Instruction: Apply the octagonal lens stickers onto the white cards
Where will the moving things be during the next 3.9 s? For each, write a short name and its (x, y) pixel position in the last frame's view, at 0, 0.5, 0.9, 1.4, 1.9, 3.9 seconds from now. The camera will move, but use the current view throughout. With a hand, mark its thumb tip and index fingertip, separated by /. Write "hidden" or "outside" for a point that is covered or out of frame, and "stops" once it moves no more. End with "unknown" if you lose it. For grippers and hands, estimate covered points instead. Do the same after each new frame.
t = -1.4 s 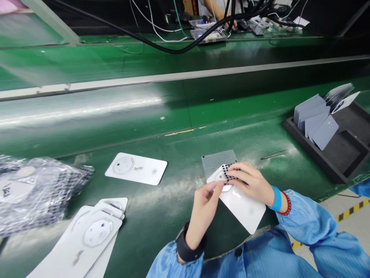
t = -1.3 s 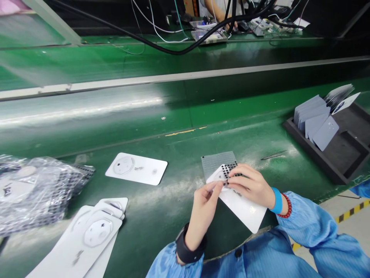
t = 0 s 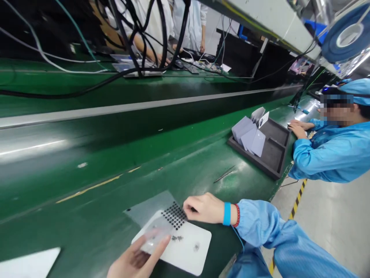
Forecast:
white card with octagonal lens: (176, 242) outside outside outside outside (272, 146)
clear sheet of black stickers: (157, 219) (172, 205) (175, 200) stops
left hand: (174, 232)/(168, 228) (151, 257)/(141, 239) (141, 275)/(140, 255) (151, 272)/(146, 249) (155, 268)/(147, 250) unknown
right hand: (189, 208)/(190, 211) (182, 207)/(180, 211) (164, 257)/(155, 267) (165, 254)/(155, 265) (160, 255)/(160, 236) (272, 125)/(274, 126)

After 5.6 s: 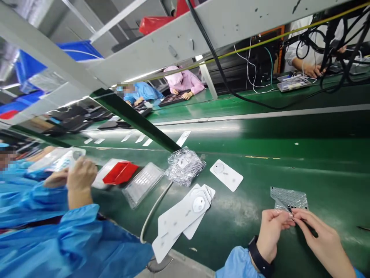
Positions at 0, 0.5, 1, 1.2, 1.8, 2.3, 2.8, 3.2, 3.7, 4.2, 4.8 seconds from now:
white card with octagonal lens: (226, 175) (223, 172) (230, 177) (239, 192) (296, 225) (294, 225) (296, 228) (297, 230) (299, 234) (252, 216) (299, 237)
clear sheet of black stickers: (289, 202) (294, 208) (299, 214) (299, 214) (299, 214) (299, 214) (299, 214) (299, 214) (299, 214) (288, 207) (298, 204)
left hand: (294, 211)/(296, 219) (239, 172)/(224, 166) (229, 168)/(226, 165) (245, 186)/(241, 183) (297, 222)/(292, 206) (294, 222)/(291, 214) (296, 220)/(294, 218) (297, 223)/(292, 224) (300, 226)/(296, 225) (252, 197)/(238, 177) (304, 223)/(303, 224)

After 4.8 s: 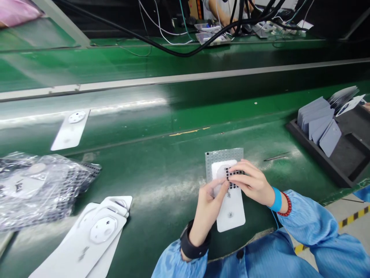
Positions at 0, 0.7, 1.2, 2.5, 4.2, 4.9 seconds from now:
white card with octagonal lens: (228, 196) (228, 196) (203, 207) (221, 223) (339, 143) hidden
left hand: (231, 181)/(232, 180) (228, 180)/(231, 183) (204, 198)/(199, 188) (215, 199)/(216, 211) unknown
right hand: (232, 179)/(227, 180) (228, 178)/(225, 183) (229, 179)/(226, 185) (233, 204)/(210, 199) (359, 111)/(352, 117) (230, 173)/(226, 167)

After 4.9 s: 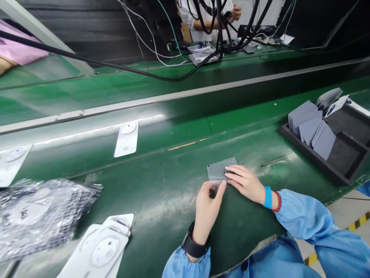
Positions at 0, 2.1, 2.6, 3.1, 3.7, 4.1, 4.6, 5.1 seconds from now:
white card with octagonal lens: (127, 138) (131, 127) (167, 154) (221, 202) (215, 201) (214, 195) (206, 203) (204, 188)
clear sheet of black stickers: (223, 172) (222, 183) (222, 183) (222, 183) (222, 183) (222, 183) (222, 183) hidden
left hand: (224, 183)/(222, 185) (151, 122)/(143, 121) (179, 153)/(170, 143) (218, 191)/(220, 199) (218, 191)/(218, 190) (219, 191)/(217, 190) (208, 192)/(208, 187) (193, 174)/(210, 162)
right hand: (229, 181)/(224, 176) (233, 184)/(231, 184) (236, 173)/(233, 176) (228, 186)/(223, 191) (233, 198)/(217, 192) (223, 188)/(219, 167) (221, 188)/(214, 175) (223, 205)/(207, 200)

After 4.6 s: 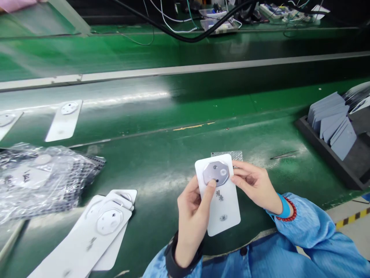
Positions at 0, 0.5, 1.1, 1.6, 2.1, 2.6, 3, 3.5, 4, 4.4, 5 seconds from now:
white card with octagonal lens: (218, 195) (216, 177) (215, 186) (159, 195) (225, 196) (225, 196) (225, 196) (197, 204) (224, 207) (223, 207) (223, 215)
clear sheet of black stickers: (230, 158) hidden hidden (226, 168) (220, 167) (220, 166) (219, 166) (235, 164) (234, 158) stops
left hand: (216, 181)/(216, 175) (199, 159)/(219, 149) (222, 176)/(221, 168) (159, 182)/(135, 172) (227, 177)/(229, 175) (224, 175)/(229, 179) (224, 174)/(228, 178) (197, 184)/(191, 175) (225, 194)/(226, 181) (222, 195)/(223, 178) (220, 196)/(221, 189)
right hand: (231, 178)/(223, 163) (232, 196)/(215, 189) (231, 171)/(228, 165) (227, 183)/(223, 176) (230, 186)/(223, 182) (230, 181)/(225, 181) (229, 179)/(225, 180) (242, 162)/(239, 165) (230, 186)/(221, 191) (235, 201)/(215, 197) (244, 198)/(219, 196)

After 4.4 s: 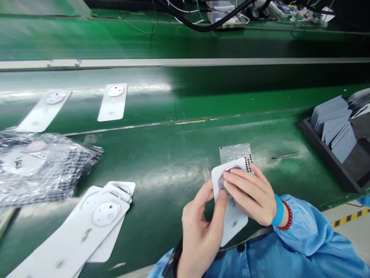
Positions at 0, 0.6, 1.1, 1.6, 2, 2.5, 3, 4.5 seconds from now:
white card with octagonal lens: (230, 202) (230, 210) (235, 209) (238, 206) (231, 201) (253, 179) (347, 149) hidden
clear sheet of black stickers: (236, 155) (236, 155) (236, 155) (236, 155) (236, 155) (236, 155) (236, 155) (233, 163)
left hand: (226, 191)/(227, 175) (223, 192)/(225, 185) (228, 193)/(228, 185) (228, 194)/(232, 185) (219, 179)/(217, 175) unknown
right hand: (238, 197)/(219, 192) (248, 195)/(224, 192) (234, 185)/(232, 167) (231, 186)/(232, 171) (239, 187)/(235, 158) (243, 181)/(241, 171) (354, 136)/(361, 136) (239, 174)/(231, 173)

